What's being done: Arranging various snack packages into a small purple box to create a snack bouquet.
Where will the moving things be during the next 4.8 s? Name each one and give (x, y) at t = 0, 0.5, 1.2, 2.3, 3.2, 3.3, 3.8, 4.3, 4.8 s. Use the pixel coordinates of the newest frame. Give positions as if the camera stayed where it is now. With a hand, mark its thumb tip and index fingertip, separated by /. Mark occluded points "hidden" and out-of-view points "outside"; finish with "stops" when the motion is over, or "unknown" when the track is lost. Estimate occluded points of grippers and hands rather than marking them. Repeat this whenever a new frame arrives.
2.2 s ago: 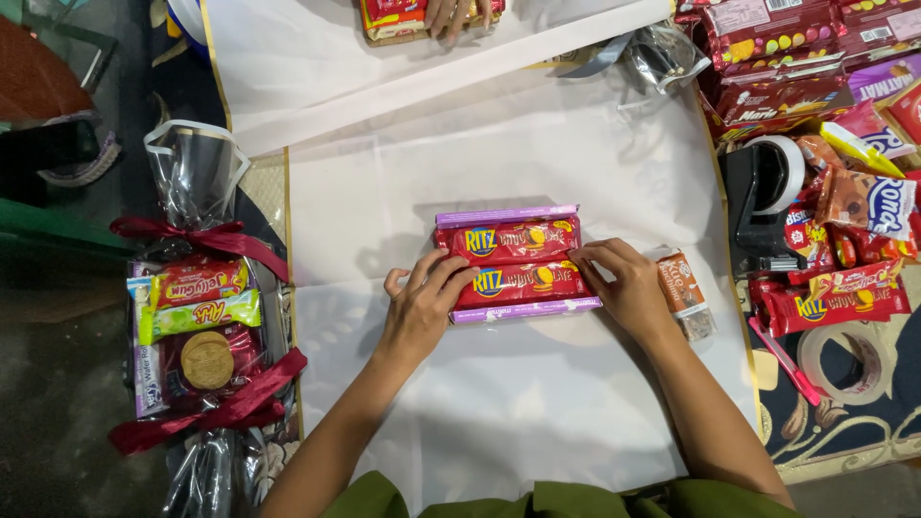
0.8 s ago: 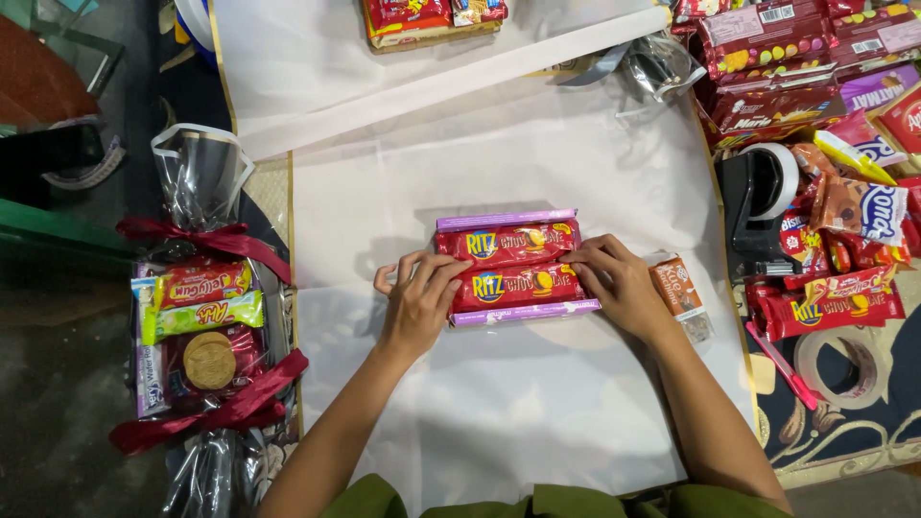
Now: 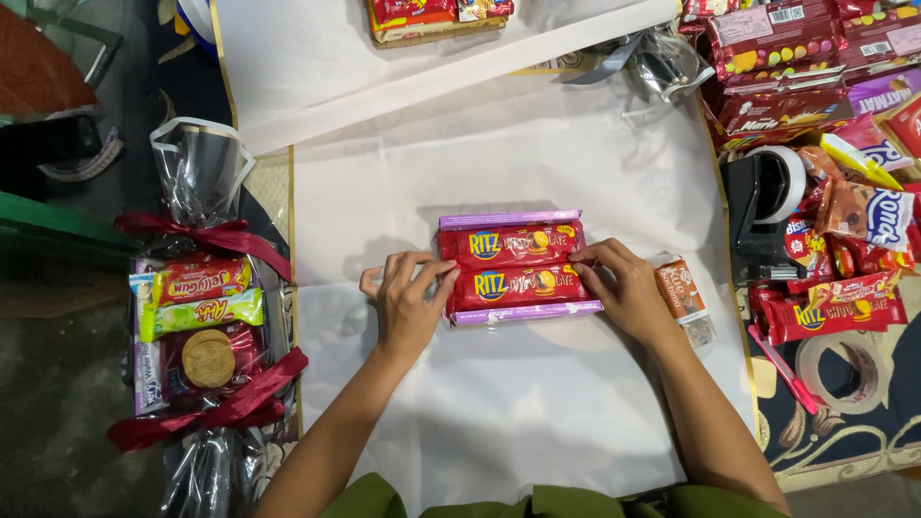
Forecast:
brown Kue snack packet: (685, 301) (685, 301) (685, 301) (685, 301) (672, 302) (658, 287) (536, 255) (522, 266) (523, 274)
left hand: (455, 271)/(451, 270) (455, 272)/(441, 278) (452, 272)/(458, 256) (494, 326)/(490, 276) (493, 322)/(498, 310) (492, 322)/(498, 309) stops
right hand: (578, 267)/(575, 261) (578, 266)/(582, 264) (580, 271)/(565, 256) (559, 316)/(547, 263) (659, 289)/(659, 255) (648, 275)/(667, 237) (518, 227)/(547, 207) (511, 260)/(512, 209) (511, 264)/(516, 231)

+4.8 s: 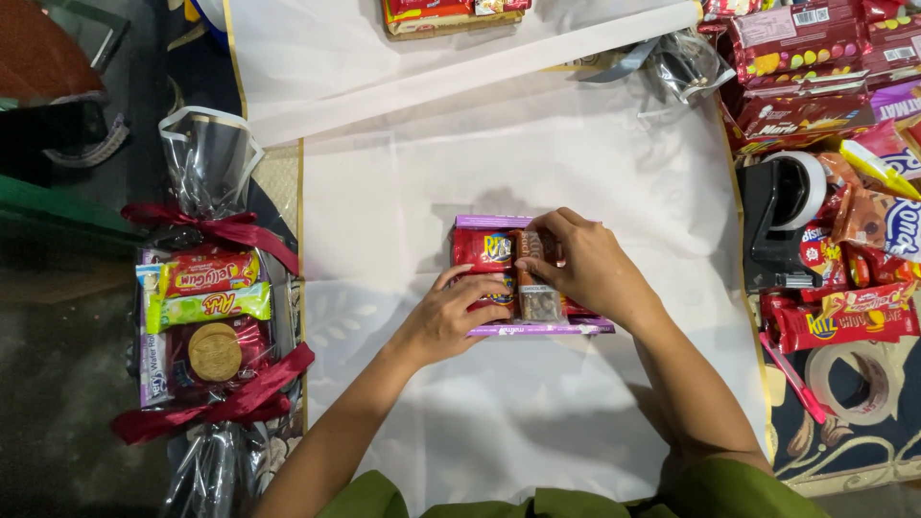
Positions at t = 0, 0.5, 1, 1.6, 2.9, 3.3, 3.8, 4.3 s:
left hand: (498, 328)/(508, 313) (505, 335)/(509, 311) (512, 348)/(513, 308) (438, 266)/(447, 240) (442, 271)/(381, 223) (448, 273)/(380, 224) (449, 272)/(373, 223) (437, 273)/(365, 228)
right hand: (525, 265)/(530, 232) (525, 259)/(537, 228) (546, 294)/(544, 231) (612, 266)/(602, 227) (599, 273)/(613, 213) (602, 270)/(618, 193) (596, 266)/(647, 207) (590, 263)/(630, 205)

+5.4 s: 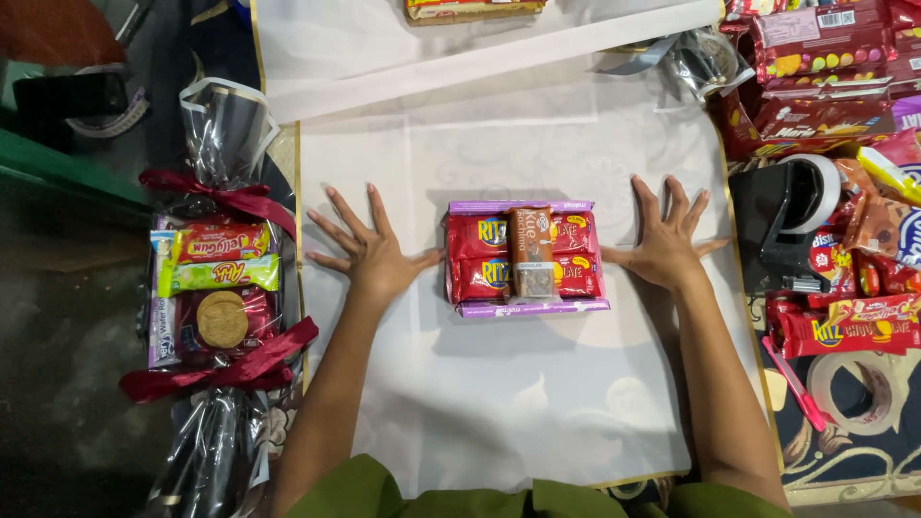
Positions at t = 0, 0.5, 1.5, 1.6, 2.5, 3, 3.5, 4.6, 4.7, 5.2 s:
left hand: (446, 257)/(366, 187) (446, 257)/(367, 191) (444, 259)/(445, 201) (441, 262)/(446, 201) (441, 287)/(450, 205) (445, 287)/(451, 201) stops
right hand: (586, 257)/(635, 177) (585, 258)/(635, 178) (589, 253)/(600, 265) (592, 256)/(601, 262) (592, 270)/(603, 262) (595, 269)/(605, 261) (596, 263)/(598, 265) (599, 263)/(591, 260) (600, 263)/(591, 258) (594, 256)/(585, 255)

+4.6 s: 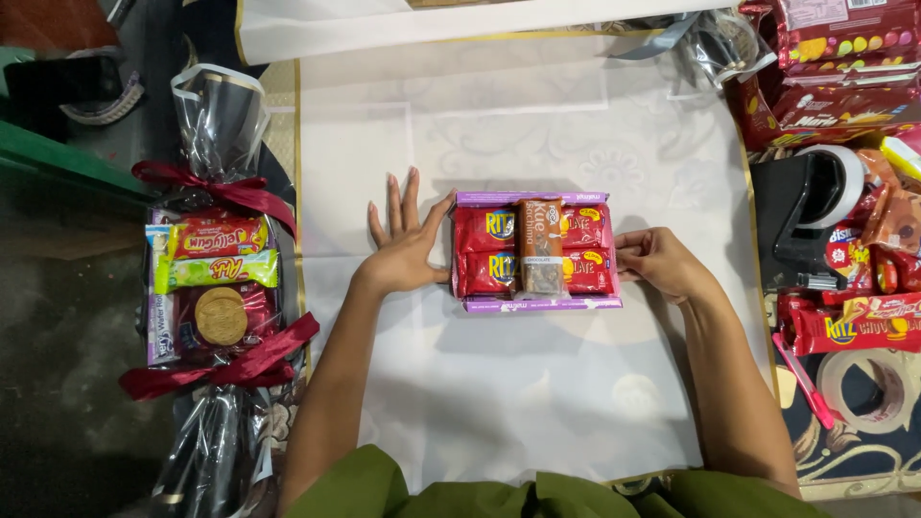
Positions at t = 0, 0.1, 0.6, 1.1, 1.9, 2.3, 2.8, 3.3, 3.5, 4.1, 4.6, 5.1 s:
right hand: (606, 256)/(598, 252) (607, 256)/(598, 250) (601, 250)/(592, 247) (605, 256)/(594, 250) (608, 259)/(601, 249) (615, 258)/(609, 247) (618, 258)/(610, 251) (616, 260)/(608, 250) (613, 260)/(607, 249) (614, 262)/(617, 248) stops

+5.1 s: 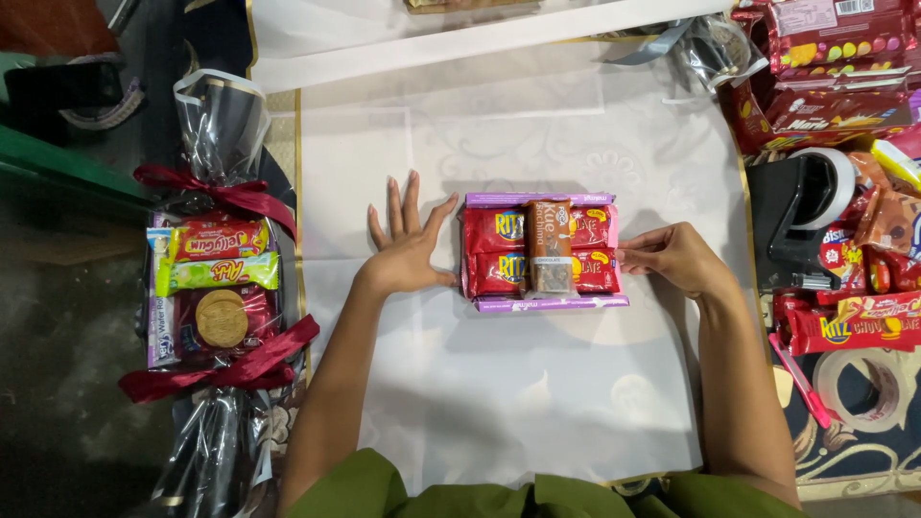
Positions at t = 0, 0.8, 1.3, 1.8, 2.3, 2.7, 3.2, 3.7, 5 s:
left hand: (455, 283)/(456, 197) (455, 285)/(462, 200) (504, 289)/(473, 184) (524, 308)/(534, 217) (524, 306)/(534, 222) stops
right hand: (614, 259)/(617, 250) (616, 346)/(599, 331) (600, 334)/(591, 318) (529, 349)/(516, 330) (513, 342)/(513, 329) (513, 315)/(531, 332) (510, 327)/(521, 336) (523, 319)/(529, 320) (517, 320)/(526, 321)

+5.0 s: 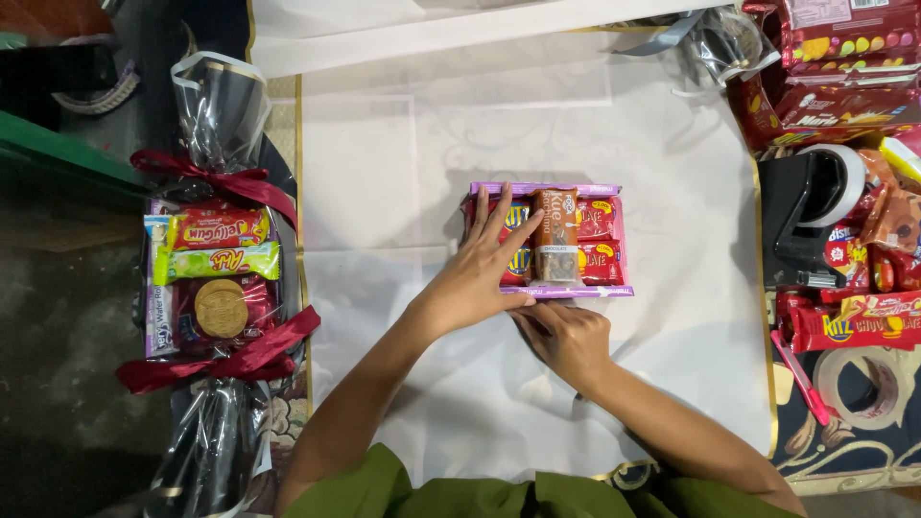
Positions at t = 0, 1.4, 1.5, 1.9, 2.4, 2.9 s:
left hand: (526, 299)/(539, 216) (527, 300)/(542, 216) (527, 299)/(541, 215) (526, 301)/(542, 215) (540, 300)/(539, 215) (489, 206)/(488, 165)
right hand: (520, 312)/(529, 314) (543, 334)/(534, 311) (540, 336)/(531, 311) (580, 335)/(564, 312) (612, 330)/(597, 311) (625, 215)/(620, 176)

